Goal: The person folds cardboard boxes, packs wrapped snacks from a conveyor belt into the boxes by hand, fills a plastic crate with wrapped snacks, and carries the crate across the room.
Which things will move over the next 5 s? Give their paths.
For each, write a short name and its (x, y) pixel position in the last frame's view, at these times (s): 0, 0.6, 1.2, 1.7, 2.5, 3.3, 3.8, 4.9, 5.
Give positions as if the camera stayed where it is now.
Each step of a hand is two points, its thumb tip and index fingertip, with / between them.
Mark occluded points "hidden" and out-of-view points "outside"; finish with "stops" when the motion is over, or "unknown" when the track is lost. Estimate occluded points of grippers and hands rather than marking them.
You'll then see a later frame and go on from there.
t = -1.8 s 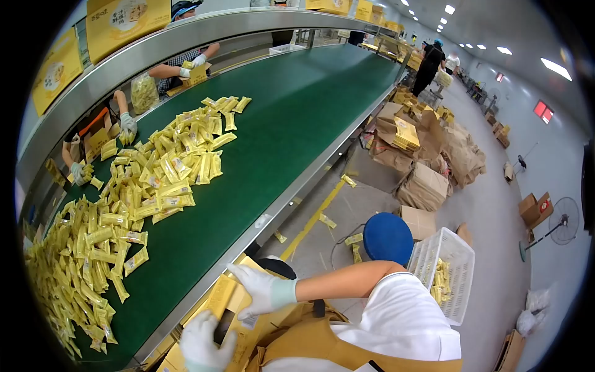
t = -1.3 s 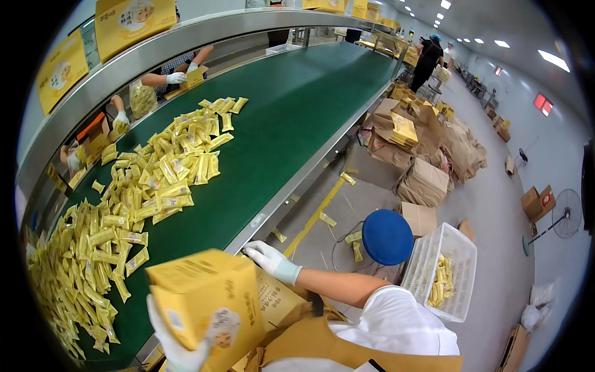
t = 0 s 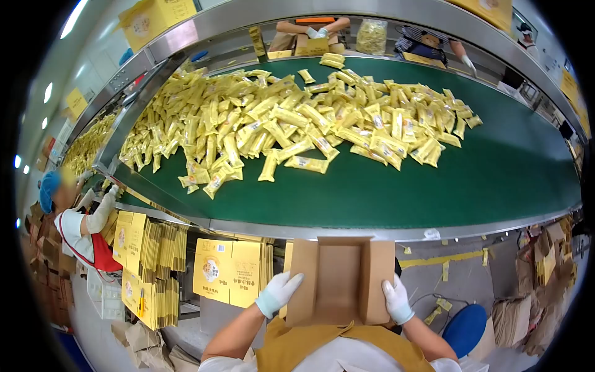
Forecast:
yellow cardboard box: (340, 283) (314, 274) stops
bunch of yellow wrapped snacks: hidden hidden hidden (277, 203) (267, 190) (303, 196) (293, 203) (267, 177) (273, 172)
bunch of yellow wrapped snacks: hidden hidden hidden (389, 182) (407, 201) (358, 207) (366, 197) (305, 182) (299, 189)
left hand: (303, 277)/(304, 277) (218, 164)/(202, 162) (311, 167)/(299, 154) (291, 199)/(281, 181) (262, 198)/(267, 183) (293, 199)/(301, 189) (289, 209)/(292, 193) (263, 195)/(264, 163) (266, 188)/(269, 157)
right hand: (382, 283)/(379, 270) (404, 154)/(408, 144) (355, 156)/(366, 150) (365, 196)/(375, 179) (407, 210)/(408, 195) (360, 218)/(359, 200) (370, 205)/(374, 189) (293, 192)/(317, 179) (294, 204)/(311, 182)

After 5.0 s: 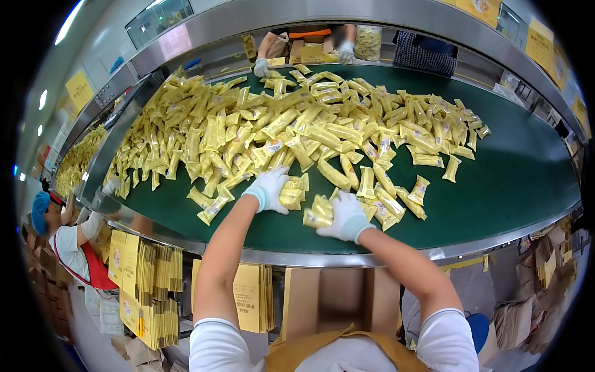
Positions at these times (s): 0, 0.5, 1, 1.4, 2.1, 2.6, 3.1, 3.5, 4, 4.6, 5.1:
bunch of yellow wrapped snacks: (289, 193) (286, 203) (288, 212) (280, 216) (312, 286) (327, 292) (317, 282) stops
bunch of yellow wrapped snacks: (324, 214) (324, 223) (349, 235) (364, 218) (319, 323) (320, 324) (317, 316) stops
bunch of yellow wrapped snacks: hidden hidden hidden hidden hidden hidden hidden (209, 195) (243, 212) (283, 248) (316, 244)
bunch of yellow wrapped snacks: hidden hidden hidden hidden hidden hidden hidden (389, 200) (348, 219) (349, 246) (356, 229)
left hand: (285, 212)/(287, 177) (289, 223)/(281, 191) (298, 232)/(281, 197) (293, 235)/(262, 200) (319, 316)/(321, 268) (333, 301)/(340, 275) (312, 309)/(330, 285) (227, 187)/(212, 177) (267, 210)/(254, 197) (280, 256)/(285, 241) (308, 245)/(318, 236)
right hand: (321, 231)/(337, 205) (316, 241)/(331, 213) (347, 257)/(347, 220) (357, 248)/(375, 192) (328, 336)/(318, 308) (321, 327)/(318, 317) (344, 310)/(335, 302) (381, 187)/(393, 170) (323, 218)/(328, 193) (352, 256)/(355, 239) (362, 240)/(365, 229)

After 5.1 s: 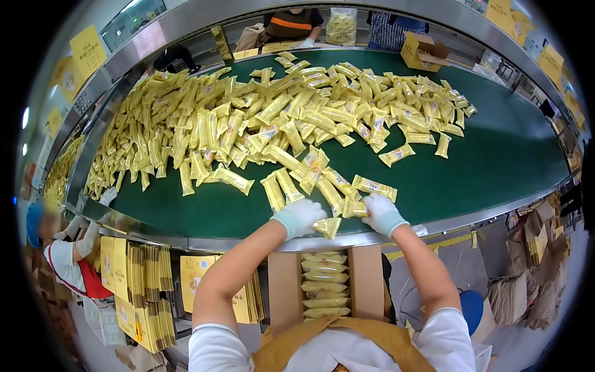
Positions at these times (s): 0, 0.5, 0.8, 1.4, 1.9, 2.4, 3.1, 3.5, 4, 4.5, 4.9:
bunch of yellow wrapped snacks: (321, 226) (274, 193) (260, 190) (272, 215) (244, 192) (245, 202) (247, 206) (238, 231) (311, 272) (311, 265) (299, 271)
bunch of yellow wrapped snacks: (359, 208) (368, 182) (373, 197) (369, 174) (339, 204) (365, 211) (376, 208) (320, 281) (306, 306) (301, 307) (302, 303)
left hand: (313, 229)/(322, 218) (282, 193)/(263, 185) (259, 202)/(256, 183) (273, 234)/(256, 201) (236, 210)/(236, 177) (245, 223)/(234, 189) (255, 222)/(227, 189) (225, 241)/(227, 206) (308, 299)/(310, 257) (299, 293)/(317, 259) (295, 184)/(300, 173)
right hand: (366, 219)/(367, 207) (372, 193)/(378, 182) (376, 205)/(383, 187) (351, 183)/(360, 176) (327, 220)/(339, 195) (356, 230)/(366, 200) (367, 229)/(384, 188) (321, 309)/(301, 263) (294, 308)/(286, 300) (300, 308)/(298, 301) (327, 197)/(331, 181)

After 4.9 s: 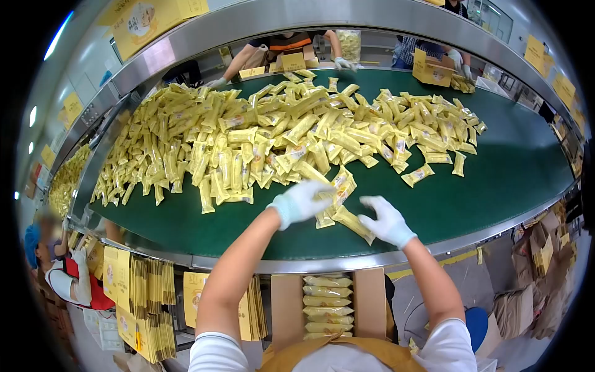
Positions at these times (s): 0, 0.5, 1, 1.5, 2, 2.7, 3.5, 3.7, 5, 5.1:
yellow cardboard box: (328, 307) (328, 307) (328, 307) (328, 307) (328, 307) (328, 307) (328, 307) (328, 307) (299, 324) (304, 333)
small bunch of yellow wrapped snacks: hidden (307, 233) (256, 219) (281, 245) (270, 235) (259, 251) (237, 239) (256, 276) (304, 312) (310, 314)
small bunch of yellow wrapped snacks: hidden (341, 222) (370, 224) (304, 216) (328, 213) (333, 229) (298, 330) (300, 327) (305, 347) (301, 353)
left hand: (331, 207)/(334, 195) (315, 218)/(311, 199) (257, 233)/(253, 219) (277, 255)/(278, 240) (270, 247)/(262, 233) (261, 263)/(252, 236) (244, 255)/(232, 230) (263, 293)/(251, 258) (300, 353)/(310, 328) (279, 346)/(281, 325)
right hand: (360, 219)/(362, 203) (338, 239)/(340, 205) (374, 229)/(367, 216) (319, 219)/(313, 208) (336, 214)/(335, 210) (337, 249)/(334, 212) (306, 340)/(288, 320) (292, 335)/(284, 321) (324, 296)/(327, 290) (335, 295)/(338, 288)

